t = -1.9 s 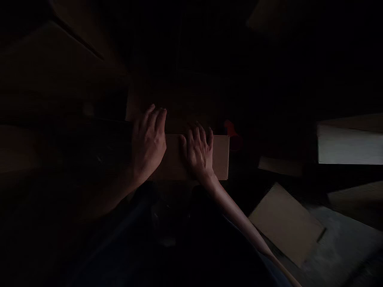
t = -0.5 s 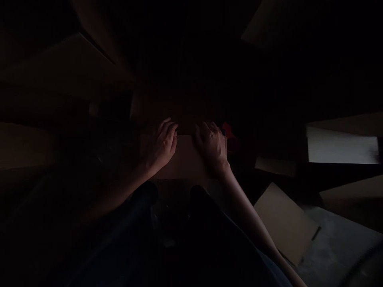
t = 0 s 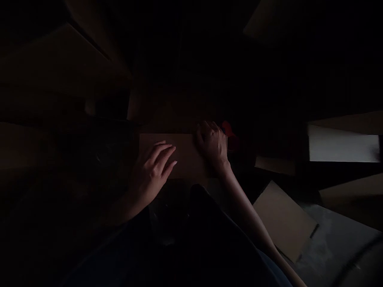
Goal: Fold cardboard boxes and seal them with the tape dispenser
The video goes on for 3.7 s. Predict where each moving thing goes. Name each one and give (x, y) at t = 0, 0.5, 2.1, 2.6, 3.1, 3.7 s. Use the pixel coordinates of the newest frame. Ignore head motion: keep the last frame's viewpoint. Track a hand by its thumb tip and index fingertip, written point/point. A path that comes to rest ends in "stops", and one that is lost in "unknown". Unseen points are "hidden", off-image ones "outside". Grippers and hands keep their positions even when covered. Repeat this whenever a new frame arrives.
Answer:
orange and blue tape dispenser: (230, 136) (230, 136) hidden hidden hidden (184, 171)
left hand: (173, 160)/(179, 151) (176, 155)/(170, 154) (175, 155)/(166, 154) (176, 155)/(166, 154) (171, 151)/(167, 153) (153, 136)/(158, 143)

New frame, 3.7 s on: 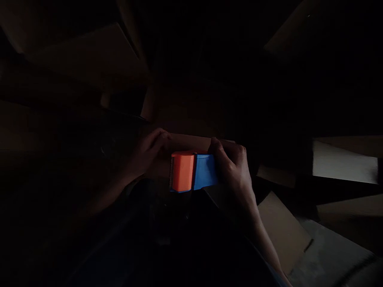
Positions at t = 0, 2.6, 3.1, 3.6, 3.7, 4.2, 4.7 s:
orange and blue tape dispenser: (197, 171) (219, 181) (215, 184) (213, 185) (213, 185) (211, 185) (207, 184)
left hand: (169, 134)/(171, 142) (175, 174)/(189, 161) (194, 191)/(194, 190) (190, 182)/(194, 187) (190, 180)/(193, 186) stops
right hand: (213, 138)/(222, 160) (228, 146)/(223, 162) (225, 151)/(219, 169) (223, 153)/(218, 165) (222, 152)/(220, 166) (219, 149)/(230, 172) (218, 149)/(225, 173)

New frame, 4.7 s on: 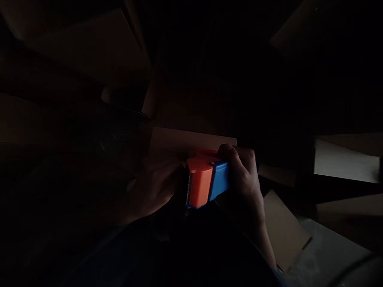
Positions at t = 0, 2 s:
orange and blue tape dispenser: (209, 179) (189, 166)
left hand: (189, 173)/(192, 180) (151, 148)/(145, 159)
right hand: (221, 143)/(227, 168) (200, 190)/(198, 154)

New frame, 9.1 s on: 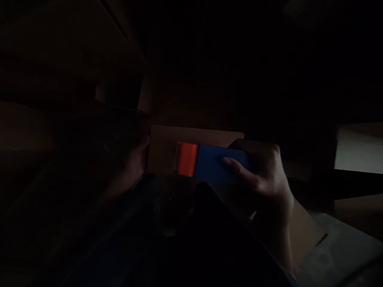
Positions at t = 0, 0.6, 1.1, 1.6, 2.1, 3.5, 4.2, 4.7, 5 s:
orange and blue tape dispenser: (211, 163) (210, 163) (210, 161) (211, 162) (211, 164) (206, 163) (205, 163) stops
left hand: (150, 135)/(158, 137) (151, 142)/(151, 130) (151, 142)/(145, 127) (143, 139)/(152, 137) (138, 117)/(143, 112) (160, 118)/(161, 108) (171, 118)/(173, 111) (179, 122)/(175, 109) (179, 121)/(180, 111)
right hand: (220, 156)/(233, 167) (220, 157)/(229, 164) (220, 158)/(225, 161) (219, 157)/(230, 164) (221, 157)/(232, 165) (217, 158)/(225, 163) (215, 157)/(223, 164) (213, 155)/(217, 155) (210, 156)/(218, 159)

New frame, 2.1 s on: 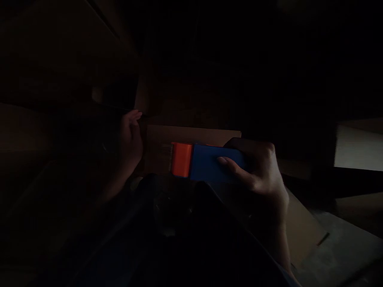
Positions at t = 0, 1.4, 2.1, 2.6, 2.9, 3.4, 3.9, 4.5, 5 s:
orange and blue tape dispenser: (205, 163) (201, 162) (199, 162) (197, 161) (197, 161) (196, 161) (196, 161) (197, 161) (193, 159)
left hand: (134, 118)/(140, 112) (156, 118)/(157, 108) (166, 118)/(169, 111) (176, 121)/(172, 108) (175, 120)/(176, 110) (178, 121)/(179, 110) (179, 121)/(182, 113) (177, 120)/(181, 113) (182, 122)/(184, 115)
right hand: (215, 155)/(227, 164) (211, 157)/(220, 162) (209, 156)/(218, 163) (207, 154)/(212, 154) (204, 156)/(213, 158) (206, 154)/(212, 158) (205, 154)/(209, 151) (207, 153)/(209, 153) (202, 150)/(207, 152)

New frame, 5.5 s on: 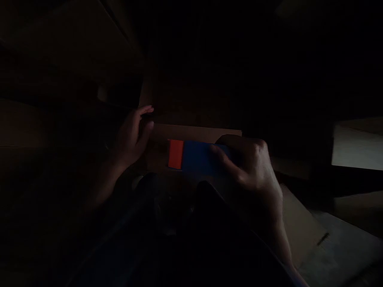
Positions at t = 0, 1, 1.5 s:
orange and blue tape dispenser: (198, 158) (176, 156) (176, 157)
small brown cardboard box: (194, 151) (176, 151) (180, 150)
left hand: (154, 122)/(156, 106) (150, 162)/(149, 121) (163, 122)/(157, 106)
right hand: (209, 147)/(213, 155) (183, 145)/(192, 154) (185, 145)/(192, 150)

